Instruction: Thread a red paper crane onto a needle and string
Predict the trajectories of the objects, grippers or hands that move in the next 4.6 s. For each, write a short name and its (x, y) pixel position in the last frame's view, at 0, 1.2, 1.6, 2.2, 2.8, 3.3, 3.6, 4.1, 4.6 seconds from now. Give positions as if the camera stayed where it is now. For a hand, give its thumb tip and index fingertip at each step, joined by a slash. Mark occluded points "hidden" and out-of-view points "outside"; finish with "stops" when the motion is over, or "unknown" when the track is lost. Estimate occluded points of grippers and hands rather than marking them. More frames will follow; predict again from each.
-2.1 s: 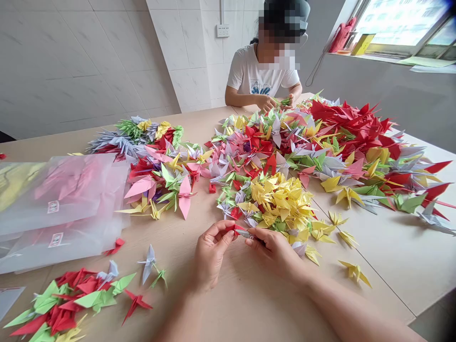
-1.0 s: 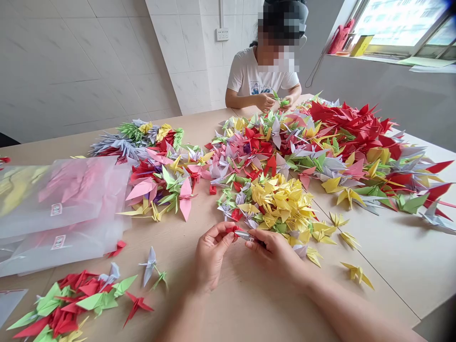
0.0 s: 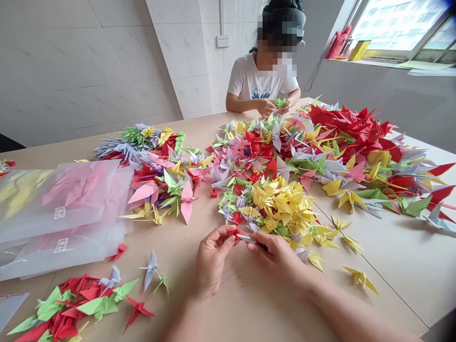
small red paper crane: (235, 235) (241, 241) (241, 242) (243, 248) (245, 249) (246, 250) (247, 251) (244, 250) (241, 249)
small metal thread snips: (249, 240) (261, 238) stops
left hand: (235, 235)/(235, 227) (234, 234)/(232, 229) (243, 240)/(240, 230) (242, 241)/(238, 233) (245, 244)/(240, 234) (245, 243)/(243, 233) (244, 245)/(246, 232) (239, 242)/(242, 228) (236, 237)/(235, 225)
right hand: (249, 246)/(259, 254) (249, 239)/(255, 251) (247, 244)/(254, 252) (246, 247)/(255, 256) (245, 249)/(256, 257) (248, 249)/(257, 257) (249, 245)/(254, 257) (250, 248)/(251, 262) (249, 251)/(257, 264)

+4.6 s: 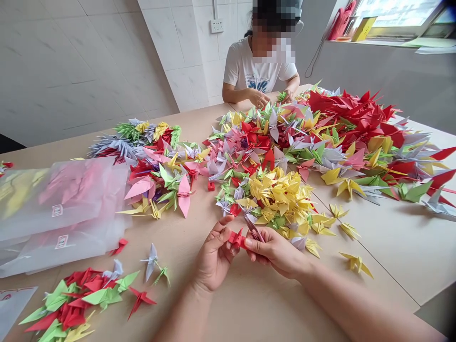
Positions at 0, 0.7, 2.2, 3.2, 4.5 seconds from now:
small red paper crane: (237, 239) (237, 237) (242, 240) (239, 257) (156, 294)
small metal thread snips: (254, 231) (255, 228) (262, 233) (259, 252) (257, 254)
left hand: (232, 229)/(231, 217) (227, 226)/(227, 215) (236, 229)/(242, 226) (235, 231)/(241, 232) (161, 303)/(160, 283)
right hand: (244, 242)/(253, 253) (244, 238)/(256, 250) (249, 240)/(258, 249) (247, 259)/(264, 263) (247, 262)/(265, 264)

